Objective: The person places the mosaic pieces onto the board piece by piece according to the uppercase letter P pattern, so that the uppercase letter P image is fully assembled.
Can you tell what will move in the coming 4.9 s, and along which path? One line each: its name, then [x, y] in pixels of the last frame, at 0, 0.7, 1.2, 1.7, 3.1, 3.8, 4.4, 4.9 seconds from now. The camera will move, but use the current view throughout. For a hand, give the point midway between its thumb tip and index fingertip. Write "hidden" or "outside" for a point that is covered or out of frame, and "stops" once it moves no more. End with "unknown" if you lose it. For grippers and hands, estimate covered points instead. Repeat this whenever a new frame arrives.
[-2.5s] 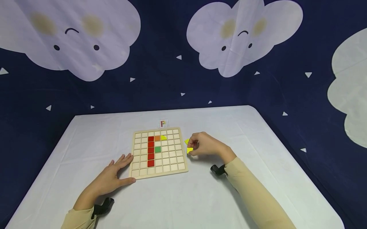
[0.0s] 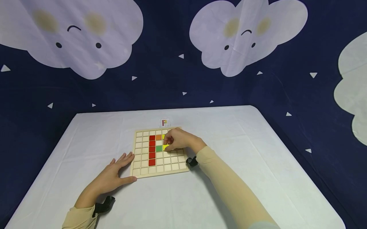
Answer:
right hand: [166, 149] [171, 143] [187, 139] [193, 141] [192, 142] stops

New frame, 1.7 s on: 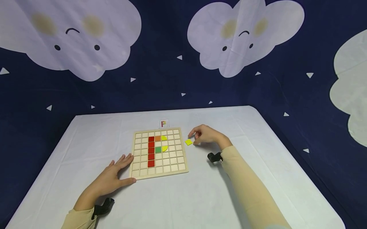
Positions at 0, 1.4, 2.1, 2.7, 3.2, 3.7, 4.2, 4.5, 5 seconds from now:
yellow square mosaic piece: [189, 142] [189, 143] [187, 143] [187, 143] [187, 143] [187, 142] [177, 140] [172, 140] [169, 141]
right hand: [192, 141] [191, 143] [191, 143] [189, 145] [189, 144] [189, 144] [180, 141] [175, 141] [171, 142]

